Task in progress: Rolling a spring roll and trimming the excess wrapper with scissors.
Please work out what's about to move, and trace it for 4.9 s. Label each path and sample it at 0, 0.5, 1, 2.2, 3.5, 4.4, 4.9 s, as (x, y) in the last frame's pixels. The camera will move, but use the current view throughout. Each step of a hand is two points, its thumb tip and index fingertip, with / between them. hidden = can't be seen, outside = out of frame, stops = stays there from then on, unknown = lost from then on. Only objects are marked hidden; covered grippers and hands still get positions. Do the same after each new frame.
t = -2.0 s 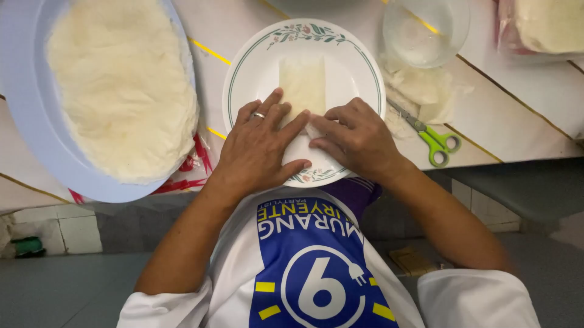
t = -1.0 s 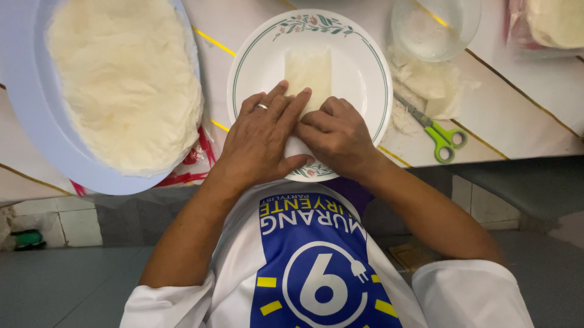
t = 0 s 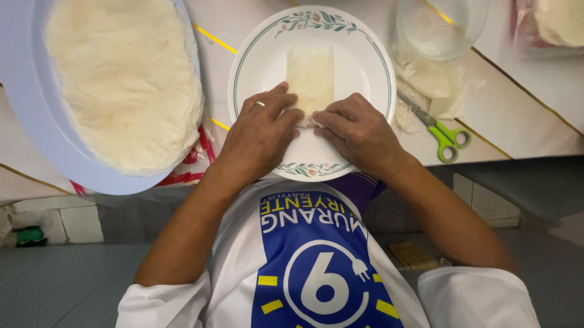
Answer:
left hand: (294, 131)/(301, 117) (299, 126)/(302, 117) (303, 124)/(305, 117) (305, 123)/(306, 118) (294, 119)/(298, 114) (292, 111)/(296, 108) (292, 110)/(296, 107)
right hand: (320, 126)/(316, 116) (328, 130)/(323, 112) (330, 127)/(325, 117) (317, 125)/(313, 110) (323, 110)/(319, 103) (333, 109)/(328, 100) (327, 114)/(326, 101)

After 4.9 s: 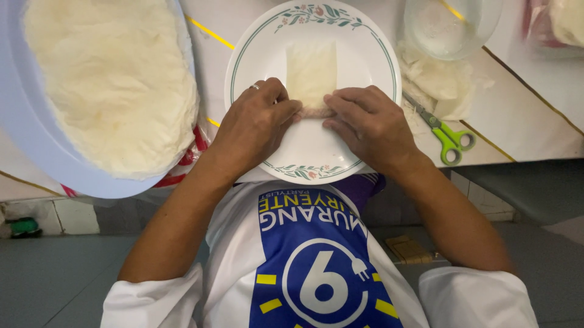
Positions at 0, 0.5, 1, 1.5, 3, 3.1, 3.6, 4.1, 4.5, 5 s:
left hand: (293, 112)/(297, 108) (290, 118)/(296, 101) (292, 113)/(296, 107) (297, 112)/(301, 107) (301, 110)/(310, 103) (303, 109)/(310, 104) (297, 112)/(307, 96) (298, 107)/(302, 104) (293, 113)/(302, 88) (291, 105)/(295, 99)

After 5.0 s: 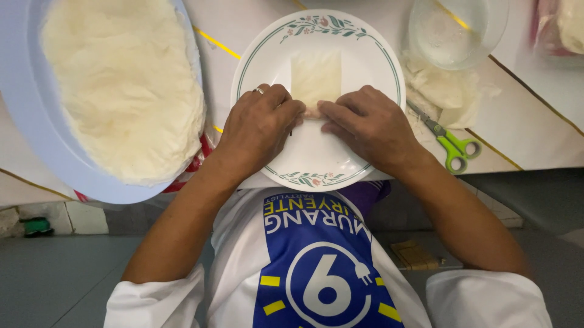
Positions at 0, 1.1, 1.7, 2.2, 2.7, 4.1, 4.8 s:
left hand: (295, 114)/(299, 108) (290, 98)/(305, 98) (290, 98)/(305, 96) (295, 109)/(304, 97) (299, 105)/(302, 97) (300, 98)/(306, 93) (300, 98)/(306, 93)
right hand: (327, 120)/(323, 107) (329, 98)/(326, 96) (334, 106)/(333, 102) (333, 107)/(332, 99) (332, 104)/(332, 98) (336, 105)/(333, 96) (335, 96)/(334, 90)

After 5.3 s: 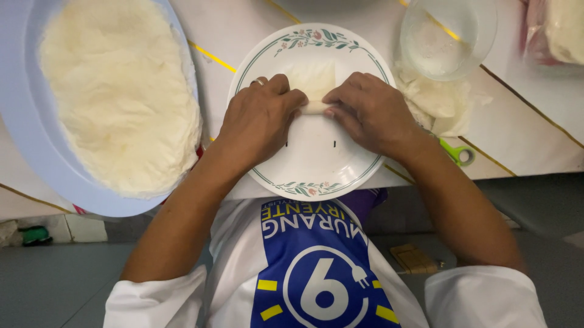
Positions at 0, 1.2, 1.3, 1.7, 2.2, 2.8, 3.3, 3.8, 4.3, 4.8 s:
left hand: (294, 109)/(299, 106) (292, 107)/(299, 100) (293, 102)/(298, 98) (296, 99)/(300, 98) (295, 102)/(299, 96) (296, 105)/(302, 81) (293, 97)/(299, 91) (294, 96)/(298, 91) (294, 98)/(300, 78) (294, 88)/(296, 85)
right hand: (330, 107)/(328, 98) (326, 102)/(323, 96) (328, 101)/(322, 93) (332, 107)/(333, 92) (332, 103)/(330, 98) (325, 100)/(322, 95) (330, 99)/(329, 93) (327, 100)/(329, 85) (329, 90)/(326, 85) (326, 87)/(325, 83)

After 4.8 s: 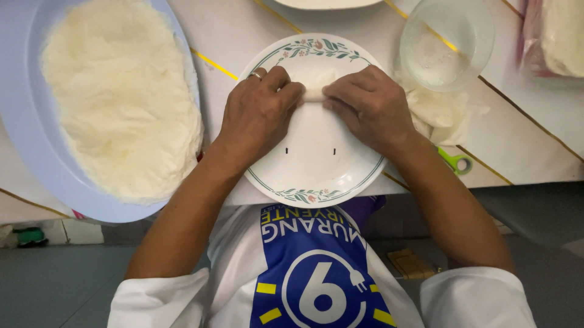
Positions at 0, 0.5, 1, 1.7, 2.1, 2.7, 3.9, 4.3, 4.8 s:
spring roll in pale wrapper: (313, 90) (313, 88) (311, 82) (313, 80) (315, 106) (319, 109) (313, 148) (312, 165) (311, 158)
left hand: (295, 96)/(297, 94) (293, 85)/(295, 87) (295, 86)/(295, 77) (304, 81)/(291, 83) (299, 111)/(300, 105) (307, 113)/(309, 103) (312, 160)/(319, 133) (314, 171)/(329, 152) (322, 164)/(325, 140)
right hand: (327, 97)/(326, 92) (325, 92)/(325, 75) (322, 81)/(321, 76) (317, 84)/(324, 71) (319, 115)/(318, 92) (324, 119)/(323, 93) (322, 158)/(329, 121) (320, 172)/(319, 146) (326, 156)/(328, 148)

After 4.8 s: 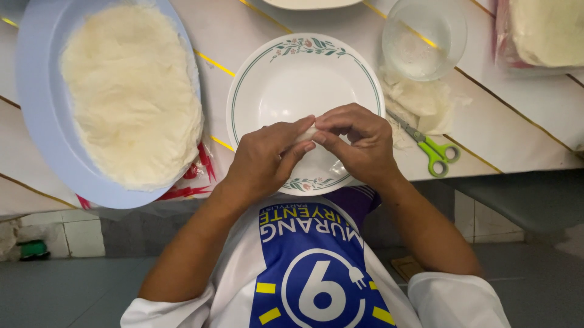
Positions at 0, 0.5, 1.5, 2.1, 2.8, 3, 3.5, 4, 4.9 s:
spring roll in pale wrapper: (301, 137) (305, 139) (302, 139) (301, 140) (299, 139) (298, 140) (306, 144) (300, 150) (305, 149)
left hand: (312, 141)/(314, 120) (310, 141)/(316, 124) (306, 143)/(312, 123) (303, 150)/(308, 125) (301, 150)/(303, 129) (300, 150)/(303, 130) (308, 149)/(310, 134) (306, 154)/(308, 139) (306, 153)/(306, 139)
right hand: (316, 135)/(317, 126) (318, 146)/(322, 113) (311, 151)/(316, 112) (381, 95)/(405, 67) (416, 78)/(415, 64) (421, 71)/(415, 69) (322, 142)/(322, 123) (305, 153)/(306, 145) (310, 161)/(313, 135)

